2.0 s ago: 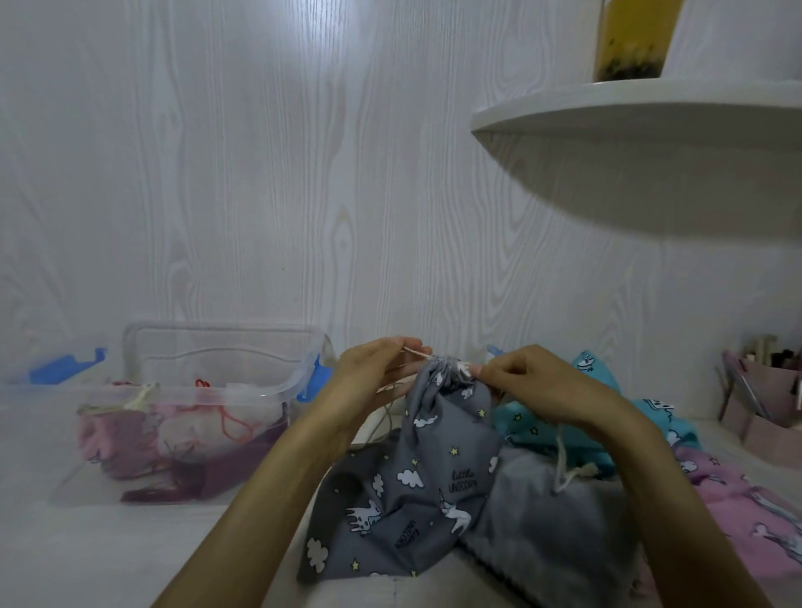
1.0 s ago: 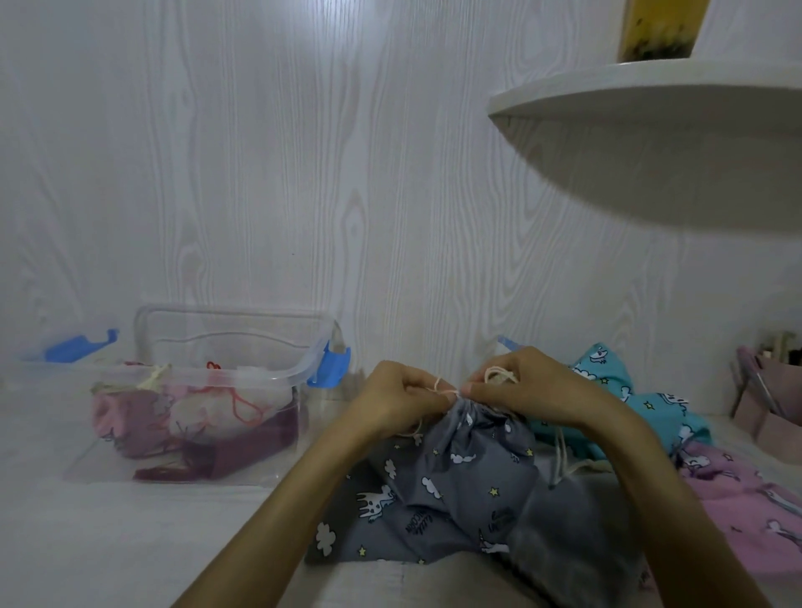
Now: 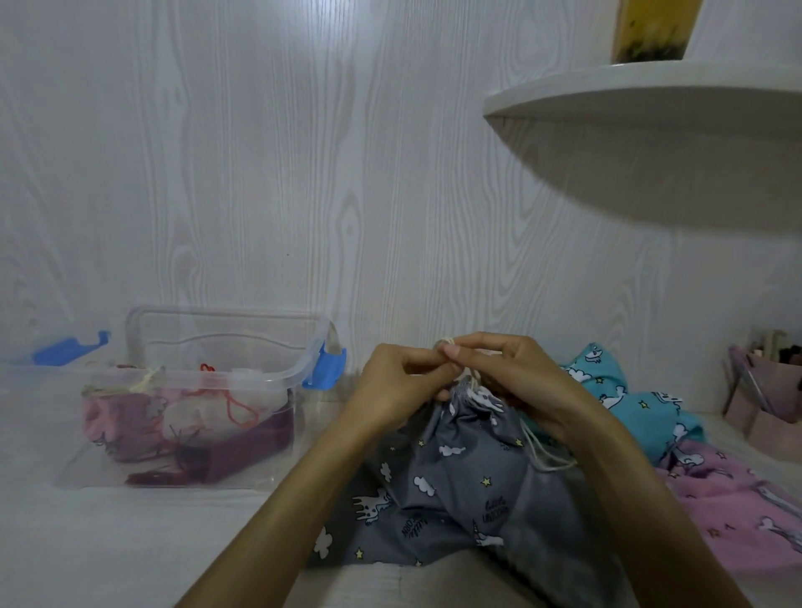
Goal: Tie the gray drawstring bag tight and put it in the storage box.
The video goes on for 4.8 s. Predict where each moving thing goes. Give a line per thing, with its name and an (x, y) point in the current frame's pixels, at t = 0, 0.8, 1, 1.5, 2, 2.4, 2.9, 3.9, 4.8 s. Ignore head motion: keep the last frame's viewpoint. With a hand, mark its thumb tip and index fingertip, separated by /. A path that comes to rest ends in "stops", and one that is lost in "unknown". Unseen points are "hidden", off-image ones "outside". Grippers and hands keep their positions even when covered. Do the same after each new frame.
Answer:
gray unicorn-print drawstring bag: (429, 486) (433, 508) (439, 511) (426, 487) (421, 481) (419, 479) (420, 480) (411, 485) (413, 487)
left hand: (458, 361)/(465, 357) (487, 425)/(487, 441) (497, 403)/(497, 439) (455, 365)/(461, 388) (442, 339)/(462, 355) (450, 349)/(458, 364) (457, 367)/(458, 360) (440, 357)/(432, 350) (441, 357)/(438, 366)
right hand: (443, 349)/(434, 350) (482, 326)/(513, 369) (439, 339)/(412, 349) (466, 366)/(468, 376) (514, 336)/(513, 343) (452, 376)/(456, 371) (457, 349)/(458, 373) (432, 367)/(425, 364) (462, 357)/(480, 368)

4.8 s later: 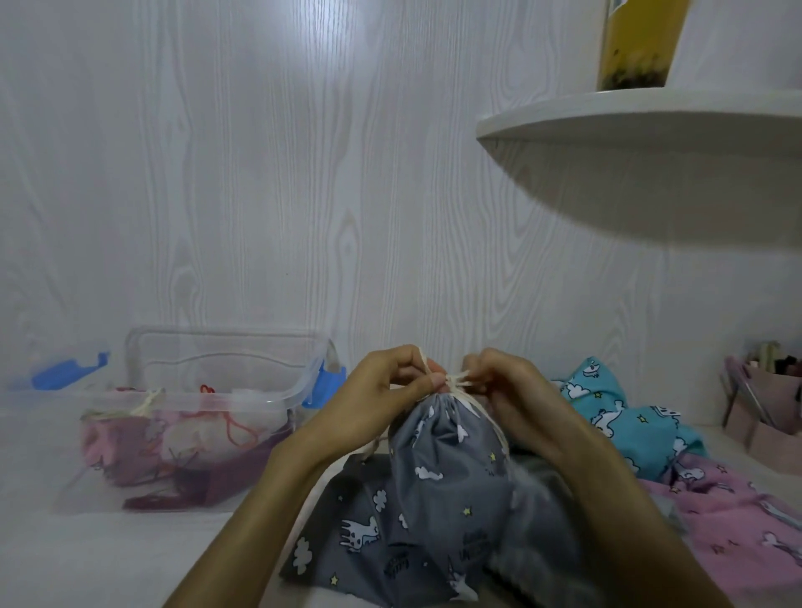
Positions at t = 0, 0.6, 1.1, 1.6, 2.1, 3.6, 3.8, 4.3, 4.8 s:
left hand: (439, 375)/(437, 383) (411, 352)/(406, 365) (430, 362)/(435, 365) (419, 350)/(427, 367) (425, 354)/(447, 363) (446, 374)/(460, 390) (442, 371)/(457, 384) (445, 388)/(450, 376) (439, 384)/(444, 370)
right hand: (460, 375)/(478, 386) (548, 373)/(541, 358) (439, 381)/(431, 382) (475, 366)/(482, 378) (445, 403)/(459, 434) (500, 349)/(494, 356) (446, 391)/(451, 393) (440, 386)/(421, 383) (442, 389)/(443, 394)

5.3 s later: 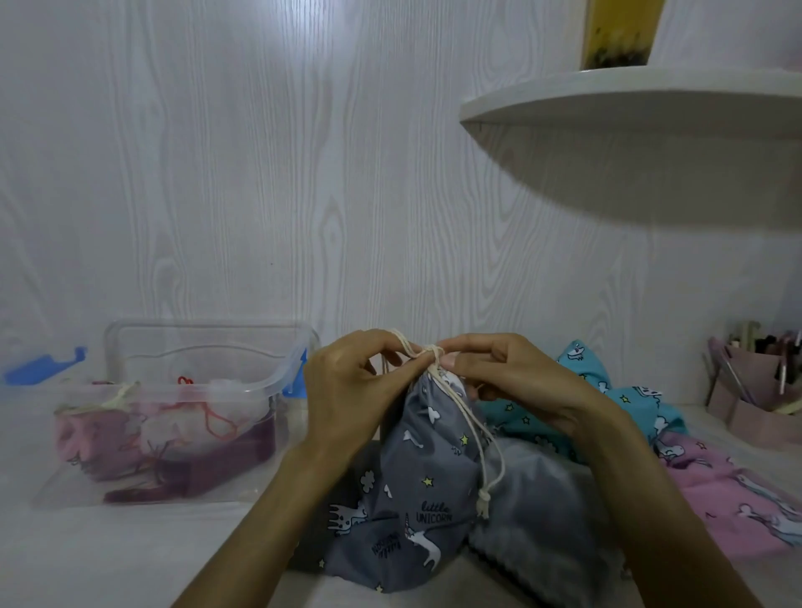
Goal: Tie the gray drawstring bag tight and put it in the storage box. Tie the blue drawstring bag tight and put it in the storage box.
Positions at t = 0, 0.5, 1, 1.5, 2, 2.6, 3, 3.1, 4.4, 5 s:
gray unicorn-print drawstring bag: (407, 491) (408, 472) (404, 494) (397, 500) (366, 490) (376, 508) (224, 266) (210, 292) (246, 357) (246, 357)
blue unicorn-print drawstring bag: (610, 401) (610, 401) (610, 401) (610, 401) (610, 401) (610, 401) (610, 401) (610, 401) (617, 410) (495, 368)
left hand: (435, 346)/(423, 349) (422, 336)/(415, 343) (439, 374)/(426, 378) (409, 383)/(387, 393) (326, 523)/(332, 464) (327, 539)/(328, 500) (172, 296)/(171, 248) (173, 321)/(168, 286) (509, 456)/(490, 407) (420, 331)/(429, 346)
right hand: (434, 364)/(424, 360) (461, 321)/(463, 330) (487, 306)/(494, 375) (459, 431)/(440, 419) (353, 559)/(326, 507) (402, 509)/(380, 469) (286, 282)/(276, 216) (266, 307)/(259, 242) (517, 420)/(494, 391) (473, 408)/(482, 322)

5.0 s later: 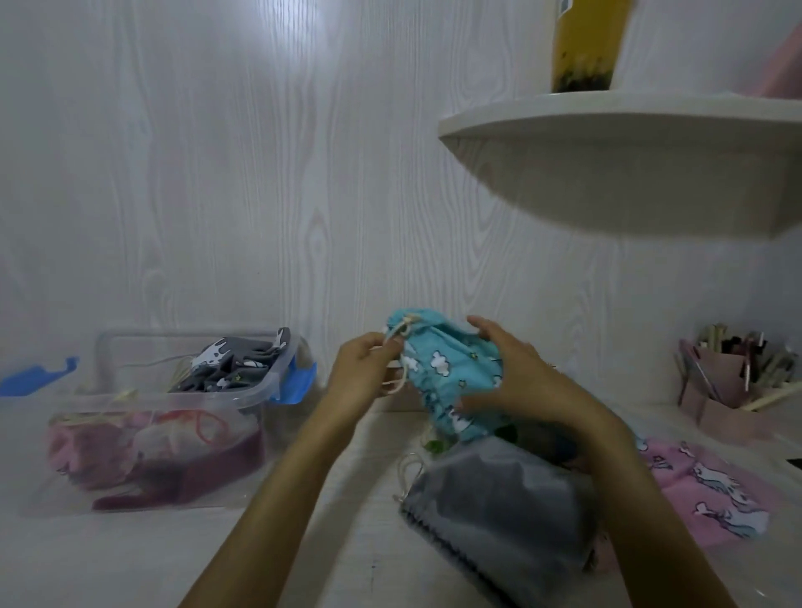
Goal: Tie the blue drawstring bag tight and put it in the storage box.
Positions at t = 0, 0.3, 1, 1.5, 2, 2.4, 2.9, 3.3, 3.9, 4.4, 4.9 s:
blue unicorn-print drawstring bag: (461, 374) (449, 365) (411, 405) (406, 385) (395, 433) (411, 481) (421, 492) (408, 499) (409, 460) (410, 409) (406, 404)
left hand: (401, 337)/(409, 351) (365, 330)/(377, 334) (370, 363)/(371, 388) (379, 342)/(386, 348) (360, 414)/(374, 409) (372, 533)/(369, 543) (290, 506)/(291, 552) (247, 557)/(225, 506) (360, 466)/(363, 497) (372, 323)/(361, 359) (381, 340)/(369, 365)
right hand: (451, 410)/(461, 327) (519, 382)/(531, 374) (428, 399)/(413, 391) (397, 416)/(398, 368) (422, 493)/(413, 472) (484, 525)/(511, 541) (593, 471)/(651, 513) (583, 513)/(585, 472) (439, 465)/(438, 491) (421, 337)/(435, 368) (437, 341)/(451, 366)

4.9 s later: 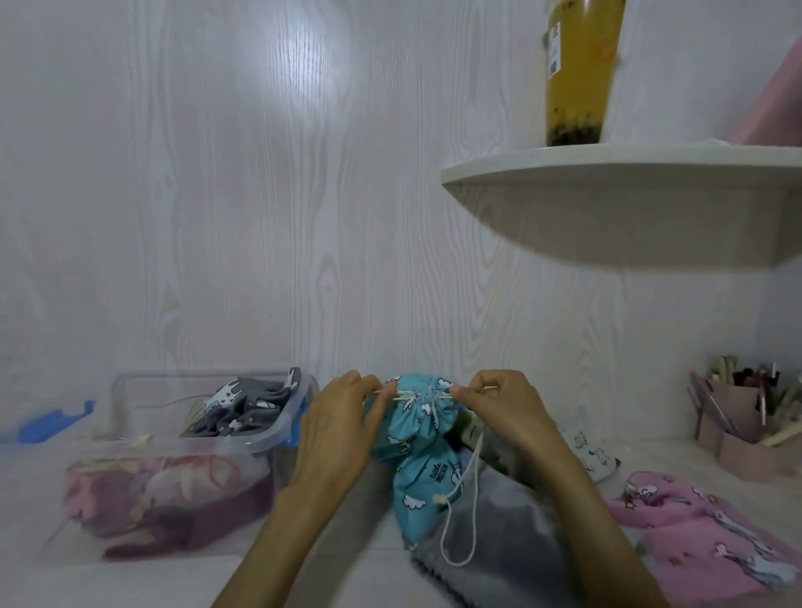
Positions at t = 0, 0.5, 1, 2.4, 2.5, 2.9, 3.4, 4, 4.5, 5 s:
blue unicorn-print drawstring bag: (419, 449) (415, 461) (410, 452) (394, 478) (395, 479) (402, 493) (412, 474) (413, 494) (414, 488) (412, 483)
left hand: (392, 381)/(380, 406) (387, 363)/(408, 372) (364, 410)/(376, 376) (391, 414)/(403, 429) (395, 413)/(414, 420) (417, 452)/(435, 459) (466, 469)/(494, 509) (452, 463)/(476, 486) (434, 435)/(454, 471) (420, 433)/(430, 445)
right hand: (446, 381)/(461, 406) (388, 433)/(392, 402) (396, 417)/(402, 421) (398, 487)/(429, 495) (396, 490)/(426, 506) (465, 462)/(497, 496) (395, 384)/(370, 383) (432, 422)/(444, 449) (495, 400)/(478, 380) (442, 447)/(445, 452)

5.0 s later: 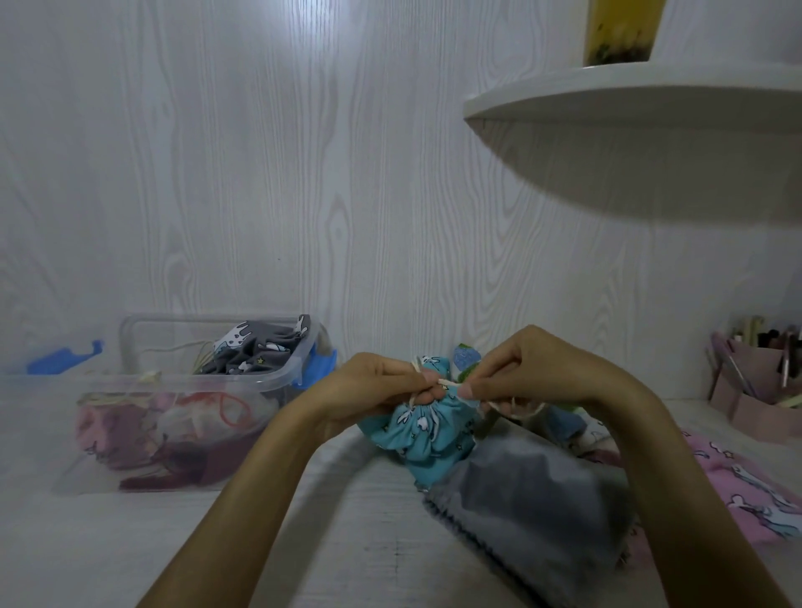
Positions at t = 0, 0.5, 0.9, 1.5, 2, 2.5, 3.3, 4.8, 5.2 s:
blue unicorn-print drawstring bag: (424, 426) (417, 422) (424, 422) (423, 418) (424, 419) (422, 419) (414, 411) (432, 430) (428, 426)
left hand: (434, 378)/(442, 391) (434, 394)/(440, 375) (425, 378)/(429, 362) (429, 368)/(431, 361) (411, 348)/(423, 355) (417, 343)/(429, 350) (399, 316)/(410, 326) (442, 372)/(447, 403) (434, 370)/(445, 368)
right hand: (456, 391)/(460, 396) (421, 394)/(408, 380) (432, 383)/(422, 396) (437, 367)/(441, 375) (540, 411)/(527, 378) (433, 379)/(430, 389) (442, 388)/(445, 400) (459, 368)/(467, 387) (468, 396)/(461, 416)

